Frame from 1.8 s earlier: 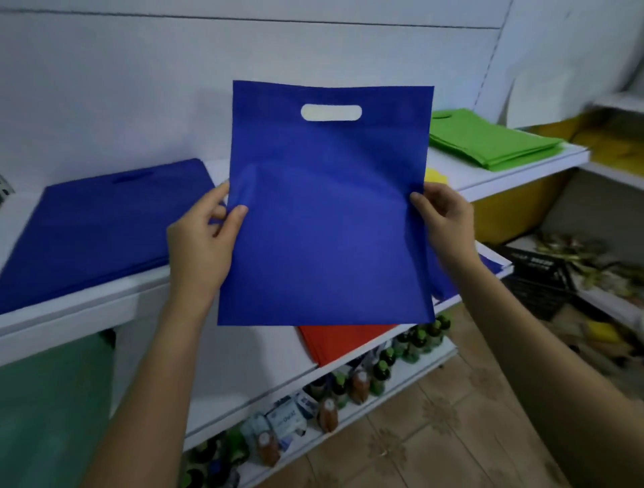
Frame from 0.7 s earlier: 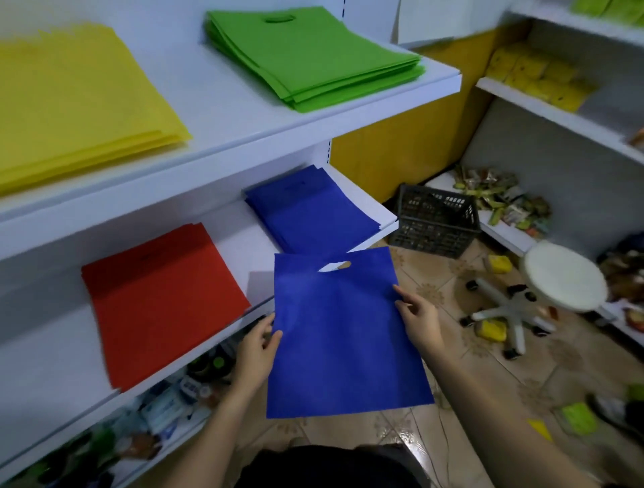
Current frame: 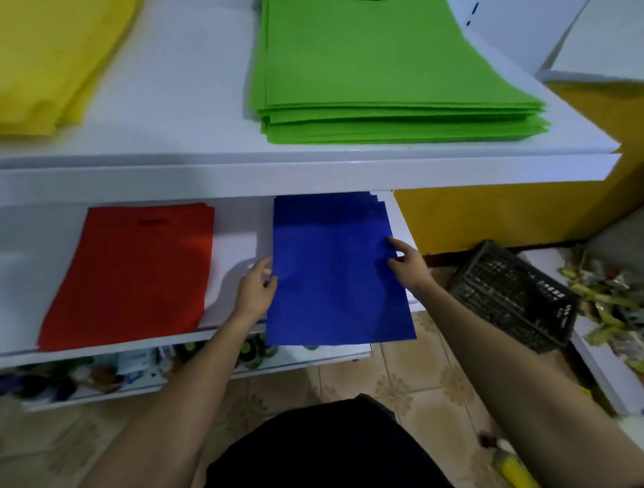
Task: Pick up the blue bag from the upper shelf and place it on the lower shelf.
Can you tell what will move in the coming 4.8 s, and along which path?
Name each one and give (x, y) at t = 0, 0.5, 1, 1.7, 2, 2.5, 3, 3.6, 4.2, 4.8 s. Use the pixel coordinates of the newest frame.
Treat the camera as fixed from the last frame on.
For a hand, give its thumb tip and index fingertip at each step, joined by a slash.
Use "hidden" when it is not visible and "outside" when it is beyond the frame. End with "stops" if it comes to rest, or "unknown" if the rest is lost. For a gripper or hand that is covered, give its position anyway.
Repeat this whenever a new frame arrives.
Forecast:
blue non-woven bag: (335, 274) (337, 256) (316, 256) stops
left hand: (272, 276)/(272, 257) (302, 276)/(284, 255) (251, 337)/(240, 323) outside outside outside outside outside outside outside
right hand: (391, 259)/(389, 238) (381, 248)/(380, 226) (303, 288)/(298, 264) outside outside outside outside outside outside outside

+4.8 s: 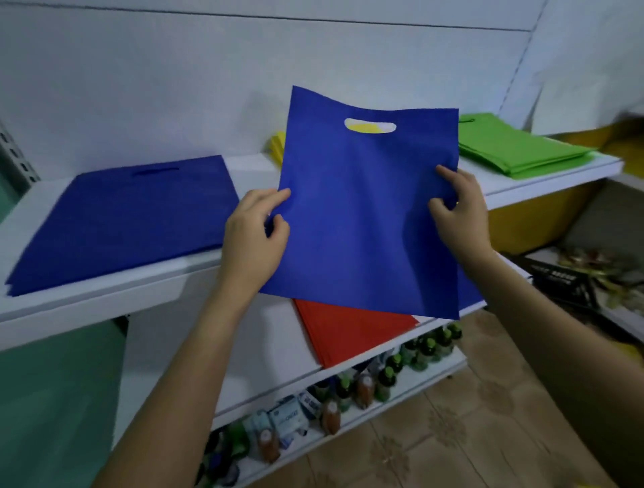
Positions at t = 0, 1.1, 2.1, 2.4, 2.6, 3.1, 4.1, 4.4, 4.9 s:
blue non-woven bag: (367, 206) (511, 326) (451, 273) (442, 258) stops
blue non-woven bag: (131, 216) (131, 216) (131, 216) (131, 216) (131, 216) (131, 216) (131, 216) (131, 216) (172, 211)
left hand: (275, 213)/(284, 186) (469, 333)/(463, 311) (447, 290)/(437, 287) (455, 296)/(434, 299) (446, 331)/(431, 328) (384, 471)/(350, 468) (55, 232)/(19, 234) (94, 227)/(56, 261) (94, 221)/(70, 225)
right hand: (438, 197)/(440, 166) (582, 319)/(571, 302) (492, 262)/(483, 255) (476, 267)/(464, 259) (460, 291)/(444, 283) (404, 403)/(372, 387) (199, 180)/(201, 162) (201, 189)/(222, 177) (226, 178)/(224, 153)

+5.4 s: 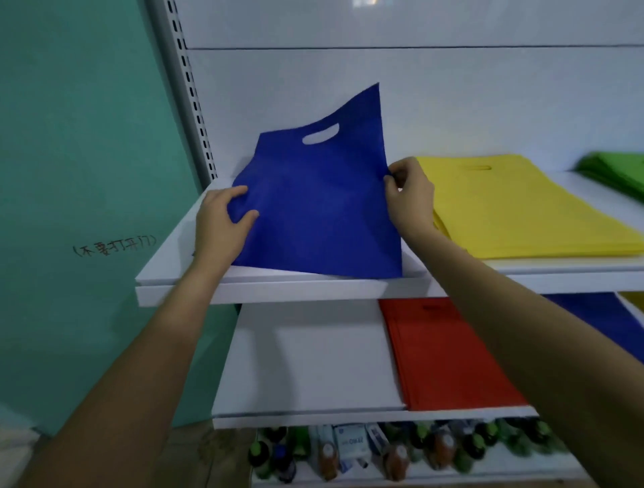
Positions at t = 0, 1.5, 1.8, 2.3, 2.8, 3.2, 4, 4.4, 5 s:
blue non-woven bag: (317, 201) outside outside (599, 318) stops
left hand: (254, 207)/(243, 184) (619, 429)/(616, 409) (594, 382)/(587, 365) (576, 369)/(562, 355) (482, 444)/(457, 420) (321, 463)/(294, 429) (248, 231)/(222, 227) (258, 230)/(234, 211) (240, 230)/(228, 224)
right hand: (394, 175)/(390, 170) outside outside outside/(638, 330) (550, 398)/(517, 384) (437, 387)/(406, 353) (333, 211)/(353, 201) (344, 209)/(353, 180) (365, 208)/(358, 194)

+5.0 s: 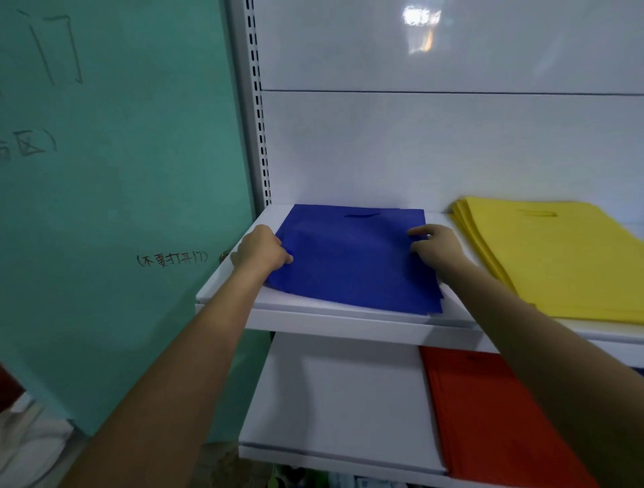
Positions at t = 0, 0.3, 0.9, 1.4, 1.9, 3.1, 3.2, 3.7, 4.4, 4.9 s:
blue non-woven bag: (351, 257) (377, 250) outside outside outside outside stops
left hand: (291, 257)/(282, 250) (308, 243)/(296, 220) (612, 341)/(618, 315) outside outside (643, 443)/(618, 425) (611, 461)/(587, 438) (386, 482)/(360, 440) (299, 249)/(278, 254) (304, 251)/(278, 252)
right hand: (416, 245)/(410, 230) (450, 236)/(449, 209) outside outside outside outside outside (531, 460)/(496, 421) (391, 240)/(409, 234) (401, 237)/(415, 222)

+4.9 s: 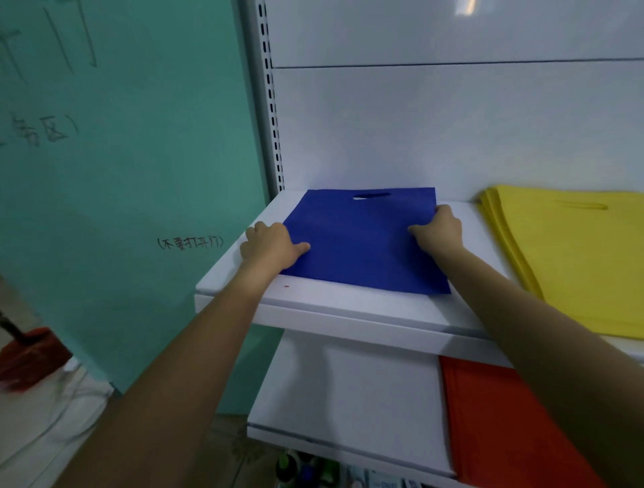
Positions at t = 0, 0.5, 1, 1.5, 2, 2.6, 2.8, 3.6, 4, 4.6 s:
blue non-woven bag: (362, 237) (366, 234) (500, 245) outside outside outside outside outside stops
left hand: (309, 241)/(285, 242) (308, 237)/(296, 224) (407, 246)/(397, 228) outside outside outside outside outside outside (300, 274)/(281, 251)
right hand: (417, 229)/(433, 212) (430, 226)/(425, 202) (631, 265)/(636, 226) outside outside outside outside outside outside/(522, 467) (416, 233)/(417, 211)

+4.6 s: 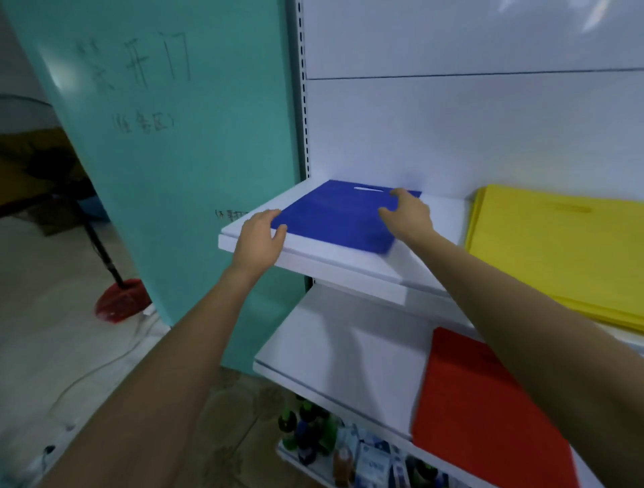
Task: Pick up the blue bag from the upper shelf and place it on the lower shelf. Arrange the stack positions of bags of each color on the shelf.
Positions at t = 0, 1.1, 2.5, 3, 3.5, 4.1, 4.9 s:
blue non-woven bag: (342, 213) (403, 223) outside outside stops
left hand: (282, 223)/(276, 208) (333, 245)/(339, 214) outside outside outside outside/(637, 349) (530, 245)/(495, 220)
right hand: (382, 209)/(392, 194) (464, 211)/(466, 194) outside outside outside outside outside

